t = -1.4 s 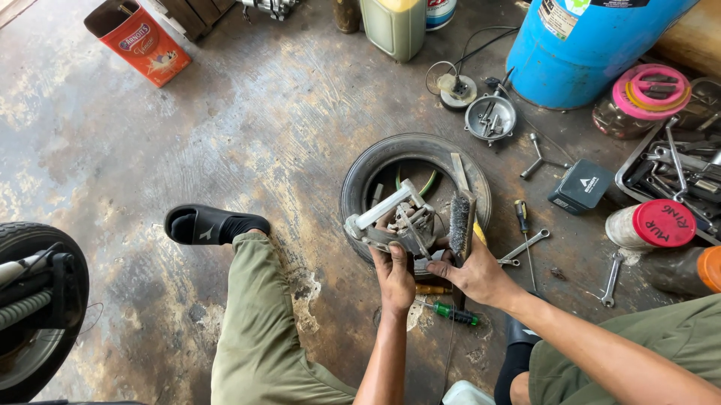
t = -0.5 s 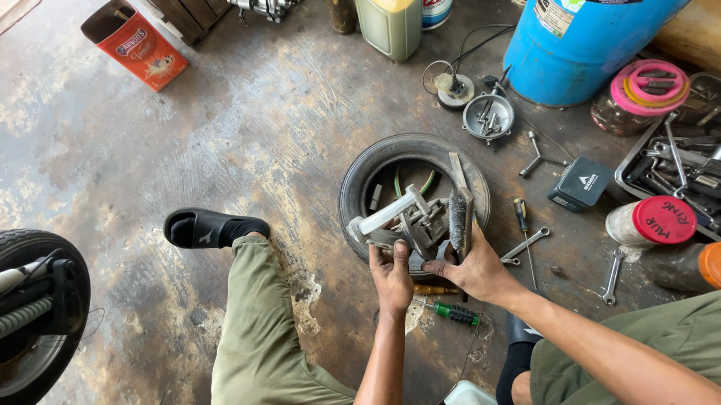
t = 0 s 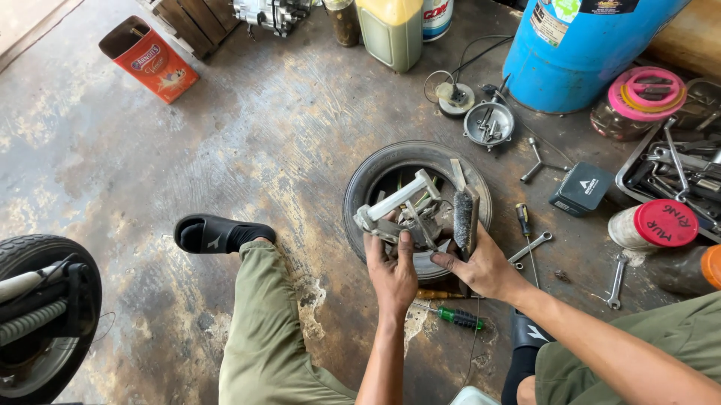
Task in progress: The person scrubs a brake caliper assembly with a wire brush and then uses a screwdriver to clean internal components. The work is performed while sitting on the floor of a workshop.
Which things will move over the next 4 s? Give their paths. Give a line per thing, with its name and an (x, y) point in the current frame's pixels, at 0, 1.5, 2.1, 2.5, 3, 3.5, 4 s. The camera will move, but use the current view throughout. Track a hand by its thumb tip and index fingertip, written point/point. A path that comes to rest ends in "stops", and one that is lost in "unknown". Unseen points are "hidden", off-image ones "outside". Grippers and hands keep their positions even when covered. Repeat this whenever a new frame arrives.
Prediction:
metal brake caliper assembly with lever: (407, 220) (384, 229) (367, 228) (356, 227) (363, 221) (383, 217) (373, 223)
wooden wire brush: (464, 230) (472, 208) (446, 237) (419, 270) (411, 266) (407, 243) (411, 251)
left hand: (406, 235)/(395, 216) (408, 248)/(377, 232) (374, 252)/(362, 234) (366, 251)/(362, 249) (371, 249)/(366, 251) (390, 245)/(375, 248) (387, 246)/(374, 249)
right hand: (428, 253)/(441, 233) (469, 229)/(477, 209) (456, 260)/(452, 218) (436, 298)/(416, 257) (427, 300)/(408, 260) (413, 264)/(398, 239) (416, 273)/(411, 267)

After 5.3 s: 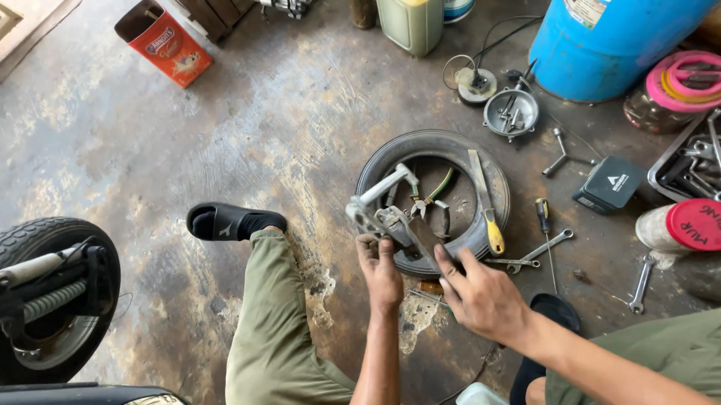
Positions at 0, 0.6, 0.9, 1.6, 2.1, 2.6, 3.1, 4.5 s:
metal brake caliper assembly with lever: (381, 215) (385, 216) (408, 213) (389, 228) (388, 228) (388, 235) (380, 234) (396, 242)
wooden wire brush: (435, 247) (439, 247) (441, 241) (473, 227) (464, 232) (461, 239) (454, 243) (451, 269)
left hand: (387, 239)/(388, 242) (391, 236)/(392, 234) (419, 242)/(412, 240) (391, 249)/(387, 222) (392, 252)/(384, 219) (391, 250)/(384, 245) (386, 241)/(378, 239) (373, 250)/(411, 222)
right hand: (446, 285)/(437, 242) (453, 274)/(435, 244) (449, 270)/(435, 242) (481, 250)/(478, 206) (474, 261)/(472, 216) (464, 263)/(463, 221) (461, 265)/(455, 222) (468, 260)/(452, 265)

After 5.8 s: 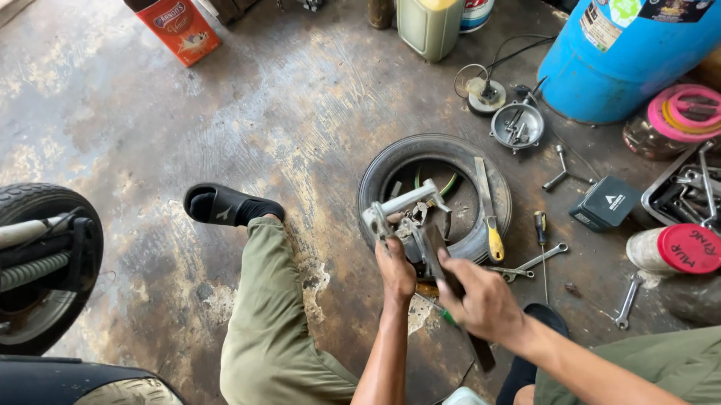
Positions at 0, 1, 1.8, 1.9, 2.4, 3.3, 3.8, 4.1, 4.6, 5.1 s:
metal brake caliper assembly with lever: (402, 222) (410, 226) (410, 218) (407, 222) (406, 223) (414, 234) (410, 229) (406, 230) (404, 228) (416, 234)
wooden wire brush: (447, 277) (445, 268) (444, 258) (442, 266) (439, 263) (474, 258) (473, 254) (469, 255) (452, 268) (454, 253)
left hand: (390, 243)/(403, 215) (413, 241)/(395, 214) (396, 236)/(406, 217) (393, 242)/(408, 236) (397, 236)/(406, 215) (383, 241)/(422, 218) (390, 232)/(406, 214) (380, 233)/(408, 231) (387, 239)/(385, 217) (407, 246)/(391, 214)
right hand: (443, 285)/(444, 271) (433, 260)/(435, 246) (437, 272)/(439, 268) (437, 269)/(434, 261) (431, 272)/(434, 261) (462, 259)/(463, 238) (463, 263)/(461, 240) (463, 269)/(457, 240) (442, 275)/(440, 259) (441, 246)/(451, 239)

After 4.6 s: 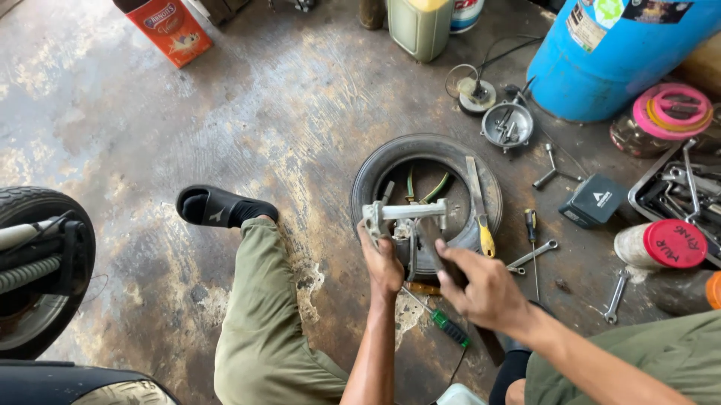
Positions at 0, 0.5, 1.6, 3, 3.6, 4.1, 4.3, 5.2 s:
metal brake caliper assembly with lever: (400, 227) (412, 233) (398, 230) (380, 222) (384, 224) stops
wooden wire brush: (448, 266) (450, 251) (437, 246) (428, 261) (451, 232) (443, 248) (446, 245) (450, 265)
left hand: (384, 238)/(381, 216) (404, 244)/(387, 213) (378, 237)/(374, 207) (354, 225)/(391, 212) (375, 214)/(390, 221) (398, 219)/(390, 219) stops
right hand: (438, 273)/(437, 257) (437, 245)/(447, 237) (444, 264)/(437, 256) (436, 275)/(433, 245) (454, 253)/(462, 224) (441, 269)/(455, 247) (439, 269)/(451, 245) (443, 283)/(452, 261)

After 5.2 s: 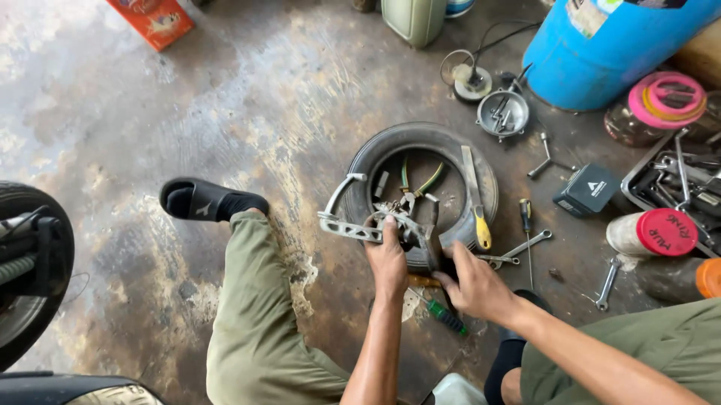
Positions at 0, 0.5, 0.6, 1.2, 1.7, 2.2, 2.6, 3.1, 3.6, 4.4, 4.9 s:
wooden wire brush: (442, 259) (433, 242) (431, 234) (449, 246) (431, 245) (432, 234) (438, 254) (434, 235) (469, 199) (450, 218) (448, 230)
left hand: (388, 216)/(374, 216) (389, 220)/(375, 217) (388, 217)/(372, 216) (376, 217)/(374, 214) (387, 218)/(387, 218) (395, 223)/(388, 222) (386, 219)/(379, 218) (393, 219)/(380, 219) (396, 213)/(394, 220) stops
right hand: (435, 276)/(444, 254) (435, 270)/(445, 247) (427, 258)/(437, 235) (450, 269)/(459, 241) (429, 264)/(436, 233) (426, 253)/(438, 224) (430, 271)/(441, 245) (434, 260)/(442, 234) (469, 222)/(475, 185) (461, 231)/(454, 204) (450, 246)/(450, 215)

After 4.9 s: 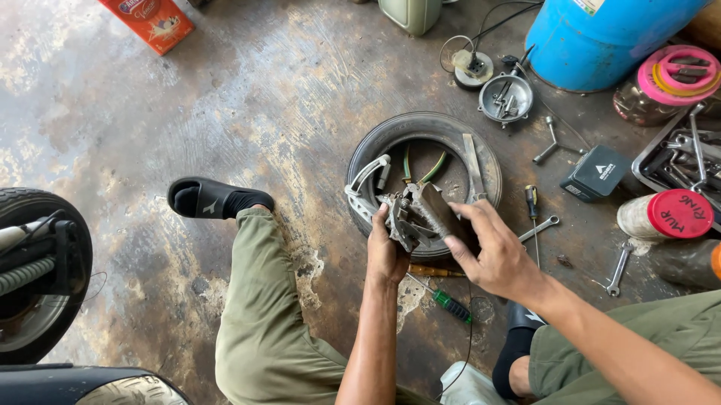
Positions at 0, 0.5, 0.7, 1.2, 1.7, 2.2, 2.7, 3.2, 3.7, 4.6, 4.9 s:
metal brake caliper assembly with lever: (392, 214) (379, 205) (376, 206) (381, 208) (393, 186) (411, 165) (445, 194) (438, 184) (436, 180) (383, 175) (378, 184)
wooden wire brush: (446, 220) (422, 232) (420, 232) (426, 238) (516, 201) (498, 162) (511, 181) (508, 169) (504, 165) (520, 160) (510, 150)
left hand: (385, 208)/(399, 214) (389, 203)/(405, 211) (392, 208)/(400, 219) (385, 205)/(392, 219) (397, 180)/(385, 166) (402, 157)/(400, 143) (427, 178)/(432, 165) (425, 167)/(414, 146) (414, 167)/(420, 153) (360, 169)/(352, 153) (353, 161)/(343, 164)
right hand: (448, 237)/(448, 205) (414, 251)/(418, 245) (416, 249)/(418, 246) (422, 255)/(423, 250) (502, 203)/(520, 170) (480, 180)/(491, 163) (497, 221)/(515, 177) (486, 201)/(504, 172) (484, 194)/(499, 162) (504, 182)/(519, 155) (516, 167)/(515, 141)

